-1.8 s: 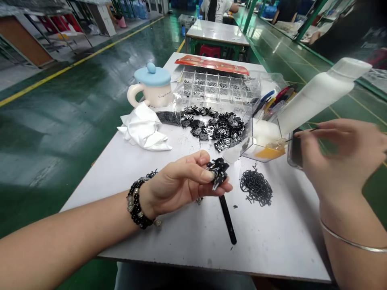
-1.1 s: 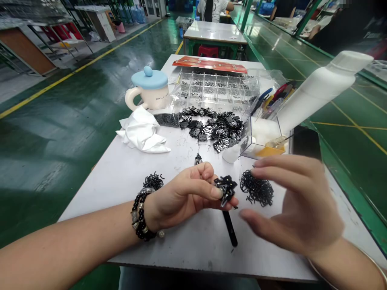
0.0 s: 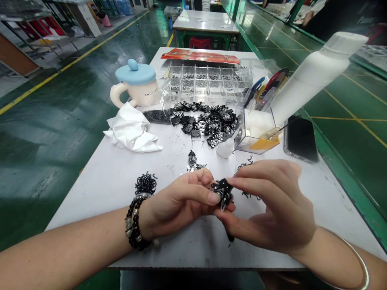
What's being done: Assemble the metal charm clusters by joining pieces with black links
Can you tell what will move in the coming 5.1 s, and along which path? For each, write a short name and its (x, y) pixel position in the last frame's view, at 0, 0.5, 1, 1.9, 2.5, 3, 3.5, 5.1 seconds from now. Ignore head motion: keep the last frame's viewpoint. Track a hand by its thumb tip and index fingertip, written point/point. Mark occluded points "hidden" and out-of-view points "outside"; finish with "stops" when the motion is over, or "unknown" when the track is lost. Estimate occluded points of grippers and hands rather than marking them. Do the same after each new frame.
black and silver charm cluster: (223, 193) (223, 192) (224, 197) (218, 195) (216, 196) (212, 196) (223, 206) (221, 205)
thin dark applicator stick: (281, 129) (281, 129) (281, 129) (281, 129) (282, 122) (289, 135) (304, 164) outside
left hand: (221, 201)/(210, 186) (221, 202)/(211, 185) (220, 186)/(215, 179) (215, 200)/(225, 194) (212, 202)/(223, 194) (208, 207)/(220, 195) (221, 216)/(228, 205) (218, 207)/(228, 206)
right hand: (219, 203)/(233, 187) (221, 198)/(234, 185) (223, 206)/(232, 186) (224, 195)/(215, 187) (290, 122)/(296, 107) unknown

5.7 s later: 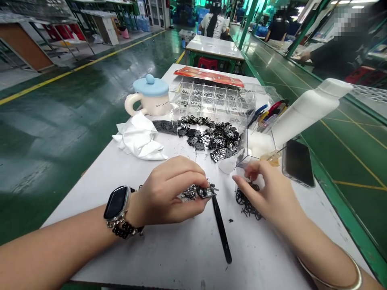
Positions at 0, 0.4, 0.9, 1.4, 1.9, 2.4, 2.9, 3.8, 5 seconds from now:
black and silver charm cluster: (207, 192) (209, 198) (209, 204) (181, 154) (179, 155) (177, 153) (179, 157) (219, 185) (224, 206)
small black link: hidden hidden hidden hidden hidden (148, 218) (161, 226) hidden hidden
left hand: (205, 193)/(211, 190) (206, 200)/(213, 198) (209, 204)/(214, 205) (182, 155)/(183, 155) (179, 155)/(181, 154) (177, 152)/(178, 152) (181, 158)/(182, 157) (209, 196)/(220, 168) (227, 218)/(227, 200)
right hand: (236, 178)/(248, 177) (230, 171)/(238, 161) (225, 170)/(232, 168) (196, 225)/(187, 228) (158, 202)/(155, 209) (153, 213)/(155, 207) (166, 217)/(171, 219) (245, 168)/(241, 178) (238, 209)/(236, 212)

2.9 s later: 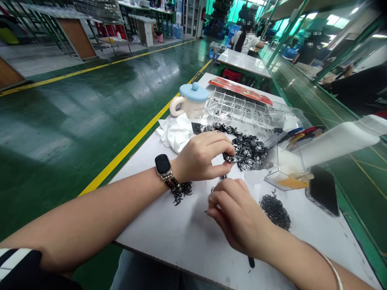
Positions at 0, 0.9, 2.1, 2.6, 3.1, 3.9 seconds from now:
black and silver charm cluster: (230, 157) (264, 188) (268, 207) (267, 206) (270, 209) (269, 214)
left hand: (230, 159)/(233, 158) (253, 196)/(272, 173) (271, 217)/(266, 203) (269, 216)/(266, 202) (271, 220)/(264, 207) (269, 226)/(261, 215)
right hand: (214, 205)/(213, 209) (292, 178)/(285, 186) (286, 211)/(284, 213) (275, 212)/(277, 219) (278, 214)/(276, 224) (284, 220)/(274, 225)

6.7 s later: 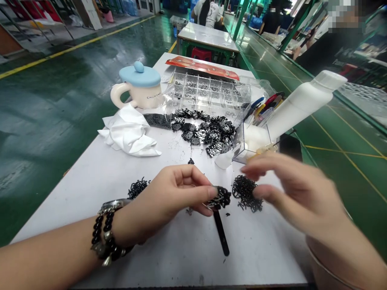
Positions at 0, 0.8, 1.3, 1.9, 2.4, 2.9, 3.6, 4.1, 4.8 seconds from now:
black and silver charm cluster: (218, 198) (208, 190) (211, 194) (215, 197) (218, 204) (219, 202) (224, 204) stops
small black link: hidden hidden (246, 205) (233, 207) (229, 212) (231, 211) (233, 207) (231, 206) (229, 205)
left hand: (220, 196)/(211, 193) (210, 183)/(200, 184) (213, 185)/(197, 186) (216, 189)/(204, 189) (222, 197)/(208, 192) (221, 197)/(210, 194) (224, 196)/(214, 190) (226, 195)/(215, 191) (226, 193)/(214, 192)
right hand: (245, 190)/(243, 175) (247, 204)/(241, 210) (255, 198)/(256, 200) (240, 207)/(241, 211) (234, 211)/(235, 218) (239, 213)/(238, 213) (239, 207)/(237, 212) (235, 205)/(235, 212) (230, 203)/(232, 206)

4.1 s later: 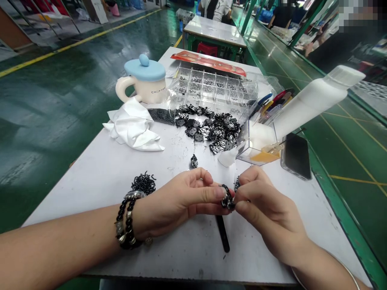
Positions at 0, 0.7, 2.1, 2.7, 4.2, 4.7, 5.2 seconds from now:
black and silver charm cluster: (227, 197) (227, 197) (228, 196) (229, 199) (228, 216) (228, 209) (228, 210)
left hand: (229, 191)/(218, 187) (230, 190)/(217, 188) (228, 186)/(217, 186) (229, 189)/(217, 190) (215, 207)/(231, 212) (214, 200)/(224, 206) (214, 201)/(223, 209)
right hand: (238, 202)/(238, 208) (234, 200)/(235, 202) (242, 204)/(237, 199) (229, 212)/(229, 187) (233, 215)/(225, 205) (220, 222)/(220, 202) (221, 222)/(217, 200)

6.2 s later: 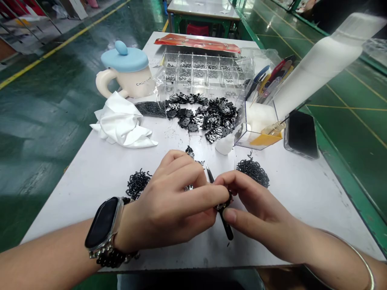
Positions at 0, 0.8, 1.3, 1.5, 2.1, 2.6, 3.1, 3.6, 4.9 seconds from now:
black and silver charm cluster: (225, 201) (222, 198) (215, 192) (213, 189) (207, 183) (213, 190) (213, 192) (215, 200) (210, 186)
black tweezers: (222, 211) (222, 211) (215, 212) (214, 213) (222, 217) (257, 193) (256, 184) (255, 195) (262, 175)
left hand: (211, 194)/(223, 199) (207, 193)/(217, 196) (207, 189)/(208, 196) (207, 188)/(209, 193) (198, 177)/(208, 178) (204, 183)/(209, 185) (202, 185)/(209, 186) (208, 193)/(209, 194) (204, 182)/(213, 182)
right hand: (221, 212)/(215, 191) (238, 184)/(230, 181) (224, 198)/(228, 210) (223, 198)/(222, 204) (233, 204)/(235, 211) (246, 195)/(262, 188) (248, 185)/(259, 184) (249, 197)/(260, 200) (272, 171)/(287, 164)

